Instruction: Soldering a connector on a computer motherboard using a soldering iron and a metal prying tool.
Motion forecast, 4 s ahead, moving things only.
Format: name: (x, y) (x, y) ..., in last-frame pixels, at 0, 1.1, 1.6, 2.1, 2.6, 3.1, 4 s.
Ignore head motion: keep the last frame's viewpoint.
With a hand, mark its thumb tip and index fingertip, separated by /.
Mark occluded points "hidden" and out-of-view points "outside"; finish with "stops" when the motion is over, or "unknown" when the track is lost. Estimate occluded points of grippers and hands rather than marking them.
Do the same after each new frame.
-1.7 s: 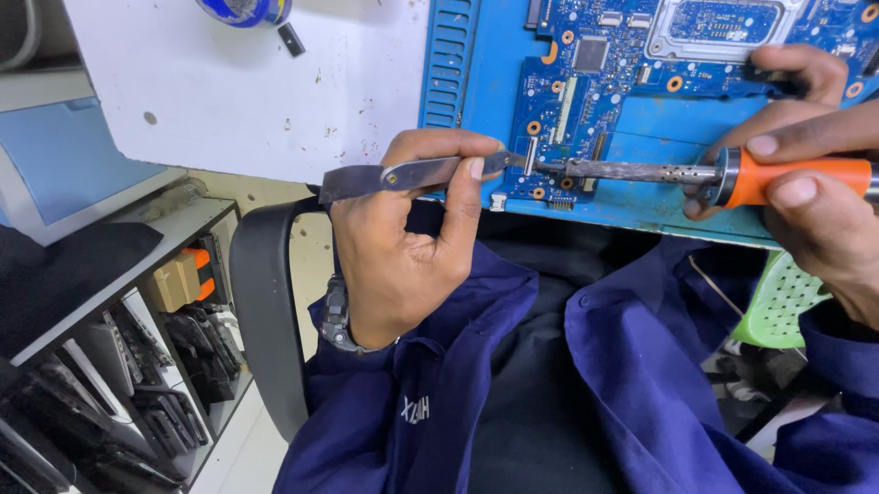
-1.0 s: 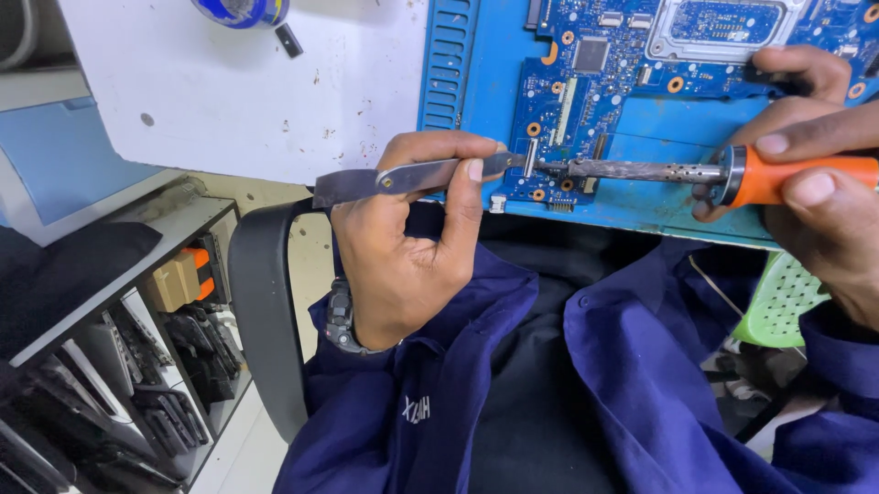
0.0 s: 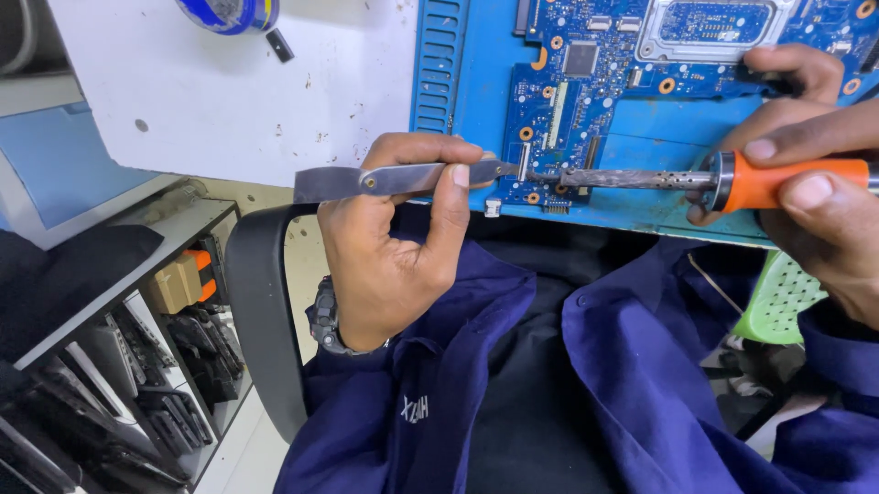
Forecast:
orange-handled soldering iron: (724, 182) (735, 200) (686, 278) (673, 301) (728, 222) (708, 215) (709, 203)
right hand: (788, 181)/(766, 156) (806, 206)/(774, 182) (747, 285)/(694, 259) (742, 302)/(680, 274) (804, 240)/(775, 206) (784, 232)/(758, 188) (752, 201)/(720, 206)

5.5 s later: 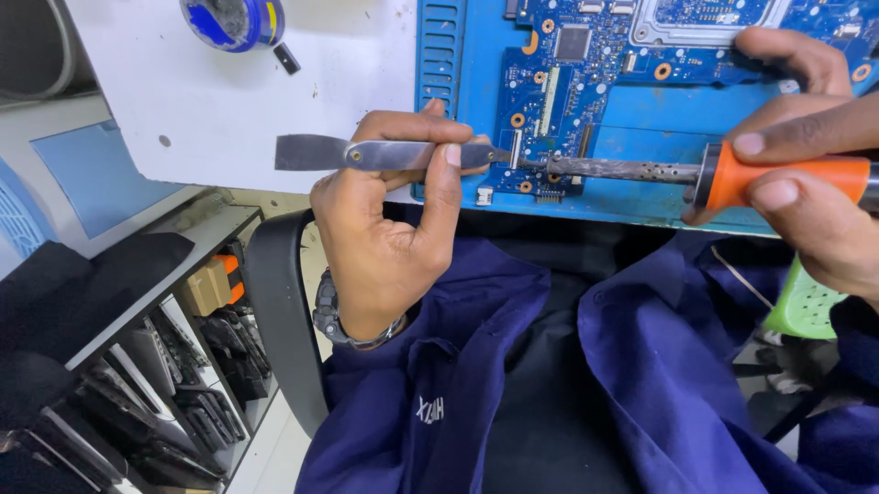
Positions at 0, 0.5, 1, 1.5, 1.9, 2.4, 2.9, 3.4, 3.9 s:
orange-handled soldering iron: (707, 176) (709, 171) (708, 169) (702, 171) (700, 174) (694, 180) (699, 175) (696, 178) (692, 187)
right hand: (757, 183)/(721, 171) (773, 173)/(750, 135) (773, 166)/(753, 130) (764, 177)/(740, 137) (750, 183)/(729, 150) (742, 190)/(718, 157) (758, 185)/(722, 152) (756, 186)/(722, 153) (739, 204)/(715, 178)

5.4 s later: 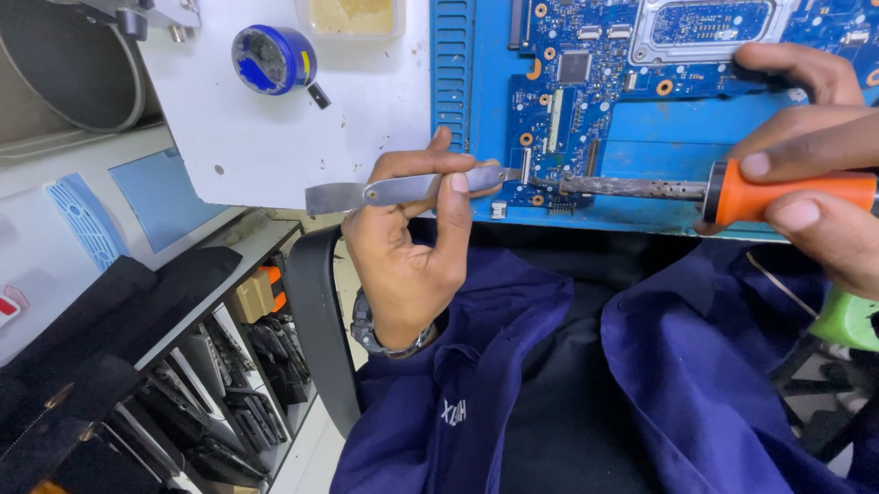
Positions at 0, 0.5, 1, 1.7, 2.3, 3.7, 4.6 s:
orange-handled soldering iron: (714, 192) (703, 197) (700, 206) (706, 203) (708, 202) (716, 198) (706, 205)
right hand: (780, 202)/(750, 167) (763, 214)/(733, 181) (751, 235)/(725, 194) (762, 230)/(736, 188) (771, 222)/(747, 184) (786, 220)/(761, 177) (766, 231)/(736, 194)

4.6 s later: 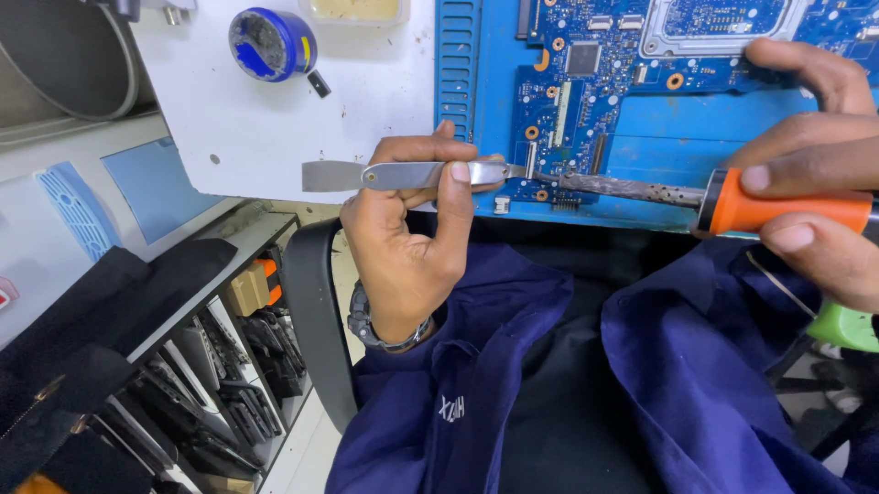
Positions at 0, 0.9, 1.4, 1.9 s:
right hand: (773, 228)/(743, 189) (782, 239)/(751, 188) (796, 231)/(764, 179) (803, 228)/(770, 177)

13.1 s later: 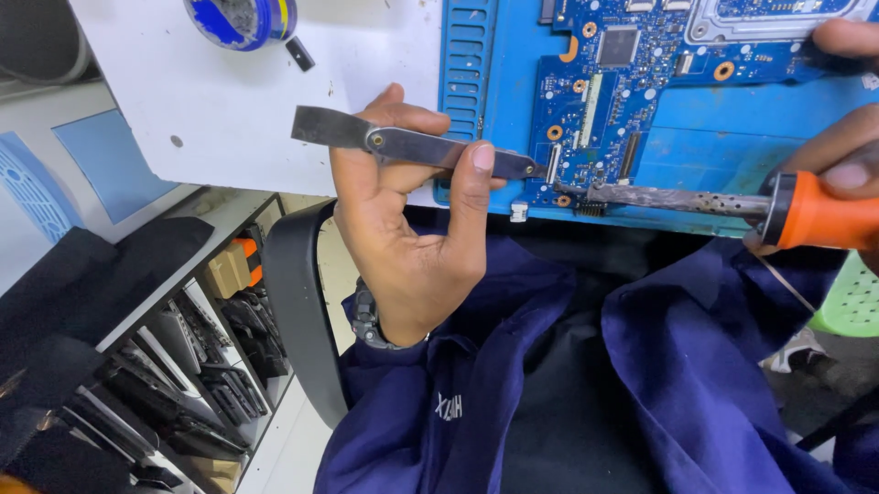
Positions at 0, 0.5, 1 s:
left hand: (482, 153)/(488, 164) (481, 151)/(440, 123) (462, 163)/(451, 147)

